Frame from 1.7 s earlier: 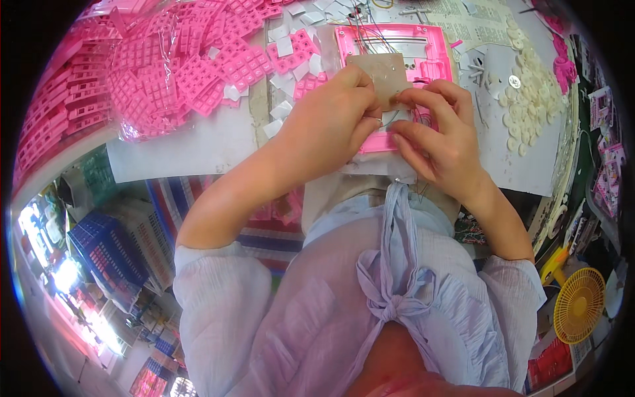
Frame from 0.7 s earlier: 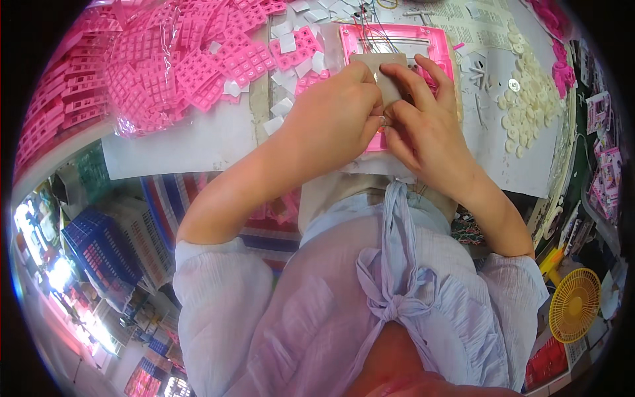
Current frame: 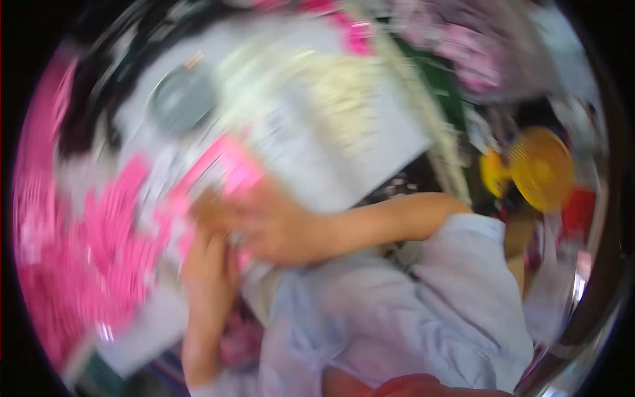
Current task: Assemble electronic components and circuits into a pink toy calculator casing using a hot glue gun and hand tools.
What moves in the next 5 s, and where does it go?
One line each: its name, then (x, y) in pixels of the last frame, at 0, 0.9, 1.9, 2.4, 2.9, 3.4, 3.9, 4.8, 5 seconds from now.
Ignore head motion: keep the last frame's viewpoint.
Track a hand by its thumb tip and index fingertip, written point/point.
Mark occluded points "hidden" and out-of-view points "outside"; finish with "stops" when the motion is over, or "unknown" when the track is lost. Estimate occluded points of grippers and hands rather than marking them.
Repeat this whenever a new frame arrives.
brown circuit board with wires: (210, 207) (209, 218) (211, 217) (208, 220) (206, 229) stops
left hand: (229, 247)/(226, 230) (183, 293)/(159, 279) (177, 257)/(182, 259) (194, 240)/(188, 233) (222, 254)/(220, 246) (255, 247)/(251, 238) (246, 262)/(228, 242) (276, 253)/(286, 226) (275, 252)/(285, 222)
right hand: (254, 253)/(249, 244) (248, 258)/(245, 247) (251, 262)/(230, 244) (271, 236)/(256, 232) (297, 223)/(297, 207) (271, 242)/(254, 228) (272, 216)/(263, 209) (309, 221)/(285, 212) (326, 222)/(302, 212)

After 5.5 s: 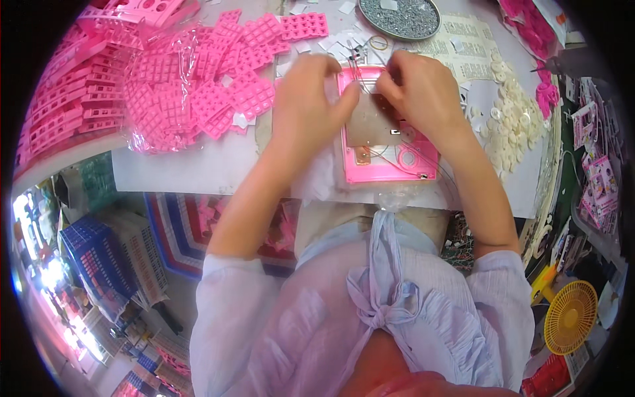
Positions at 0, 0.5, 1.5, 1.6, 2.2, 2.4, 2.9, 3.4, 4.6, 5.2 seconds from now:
left hand: (349, 86)/(337, 67) (359, 69)/(358, 57) (348, 66)/(349, 56) (339, 66)/(339, 57) (380, 89)/(385, 83) (387, 94)/(389, 89) (389, 109)/(393, 107) (387, 94)/(380, 85) (391, 88)/(383, 84) (360, 58)/(347, 49)
right hand: (384, 75)/(392, 74) (398, 76)/(386, 53) (409, 82)/(415, 81) (409, 82)/(414, 81) (412, 131)/(415, 127) (409, 132)/(413, 127) (410, 129)/(415, 123) (411, 110)/(413, 101) (419, 121)/(411, 107) (425, 126)/(412, 112)

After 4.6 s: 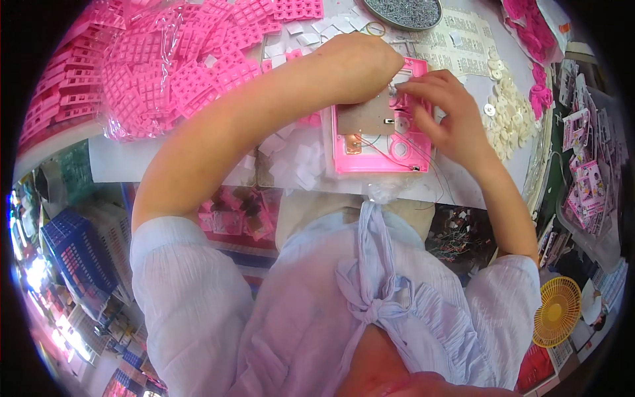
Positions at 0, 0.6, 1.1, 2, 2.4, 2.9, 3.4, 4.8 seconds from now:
black plastic battery holder: hidden hidden hidden hidden hidden (396, 103) (387, 86) (372, 104)
left hand: (385, 76)/(376, 71) (356, 42)/(341, 33) (368, 75)/(367, 62) (363, 100)/(364, 92) (359, 100)/(360, 89) (349, 80)/(348, 70) (359, 83)/(359, 72) (361, 94)/(354, 91)
right hand: (413, 111)/(406, 96) (419, 117)/(406, 101) (391, 79)/(386, 70) outside outside (386, 121)/(376, 86) (402, 98)/(405, 65) (395, 124)/(384, 102)

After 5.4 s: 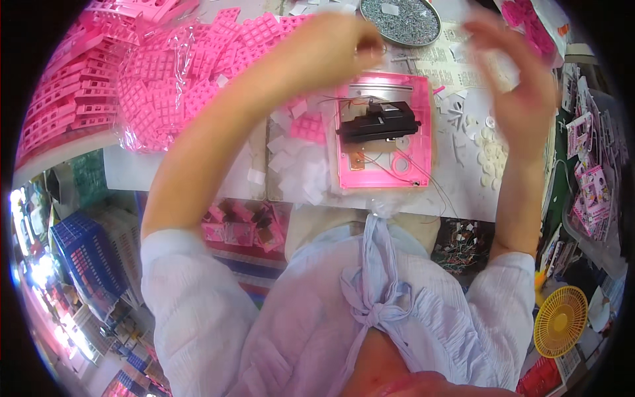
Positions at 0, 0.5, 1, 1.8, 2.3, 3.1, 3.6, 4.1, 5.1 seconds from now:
black plastic battery holder: (378, 123) (378, 123) (371, 123) (363, 128) (361, 133) (366, 127) (370, 119) (377, 120) (377, 120)
gray electric screwdriver: (577, 62) (577, 62) (577, 62) (577, 62) (577, 62) (577, 62) hidden hidden (536, 48)
left hand: (379, 59)/(373, 52) (353, 83)/(351, 73) (348, 106)/(348, 97) (348, 117)/(348, 112) (362, 122)/(350, 125) (359, 118)/(350, 114) (357, 111)/(349, 107) (387, 23)/(379, 19) (378, 1)/(366, 2)
right hand: (472, 55)/(477, 25) (477, 96)/(507, 61) (387, 137)/(385, 100) (391, 140)/(370, 118) (392, 147)/(383, 127) (396, 151)/(384, 125) (429, 109)/(418, 74) unknown

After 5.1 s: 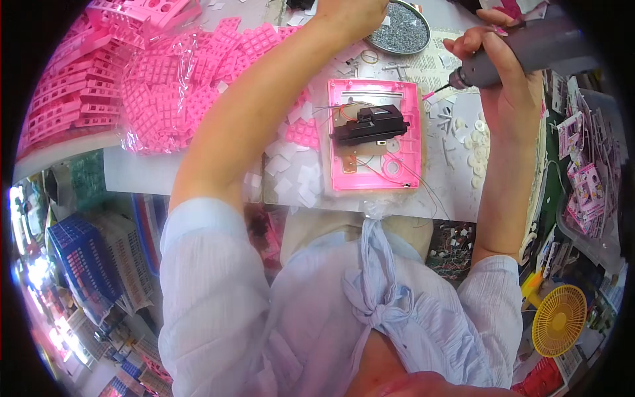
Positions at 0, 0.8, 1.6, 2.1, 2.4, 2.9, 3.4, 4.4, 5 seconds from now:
black plastic battery holder: (370, 126) (370, 126) (376, 125) (375, 123) (362, 125) (353, 129) (362, 128) (366, 92) (375, 88)
gray electric screwdriver: (526, 52) (536, 179) (534, 149) (527, 138) (494, 120) (498, 152) (509, 18) hidden (496, 49)
left hand: (378, 11)/(367, 12) (388, 151)/(389, 145) (357, 122)/(345, 115) (356, 149)/(353, 121) (354, 148)/(354, 114) (361, 150)/(360, 118) (358, 151)/(358, 122) (362, 138)/(357, 94) (377, 34)/(383, 34)
right hand: (490, 31)/(480, 9) (521, 200)/(516, 134) (518, 154)/(502, 102) (497, 141)/(483, 88) (401, 110)/(399, 73) (368, 131)/(385, 104) (386, 154)/(364, 82) (398, 107)/(394, 90) (472, 55)/(458, 17)

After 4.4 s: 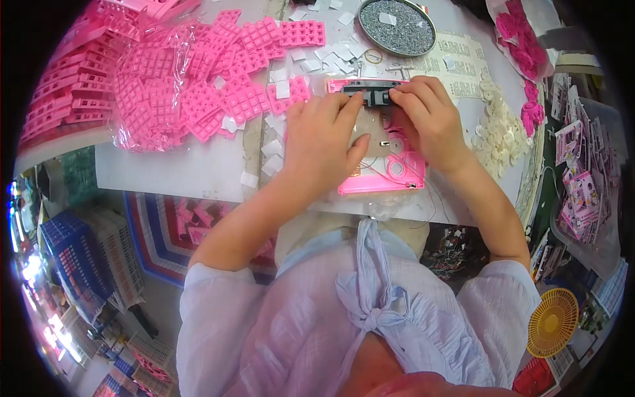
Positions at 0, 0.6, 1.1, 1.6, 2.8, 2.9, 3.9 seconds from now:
pink toy calculator casing: (379, 138) (379, 138) (379, 138) (379, 138) (287, 167) (253, 196) hidden
brown circuit board with wires: (369, 132) (369, 132) (369, 132) (369, 132) (263, 172) (229, 199) hidden
black plastic battery holder: (370, 94) (379, 91) (379, 91) (379, 91) (241, 120) (211, 146) hidden
gray electric screwdriver: hidden (503, 58) (530, 48) (555, 126) outside outside hidden
small magenta plastic piece: hidden hidden hidden hidden (541, 98) (541, 98) (392, 149)
left hand: (362, 140)/(358, 95) (379, 33)/(385, 34) (406, 50)/(403, 46) (401, 122)/(402, 117) (266, 133)/(269, 90) (228, 161)/(229, 119) (384, 171)/(380, 145)
right hand: (399, 110)/(397, 92) (481, 63)/(468, 23) (495, 52)/(463, 10) (536, 117)/(533, 83) (511, 71)/(504, 47) (528, 92)/(521, 70) (406, 141)/(412, 134)

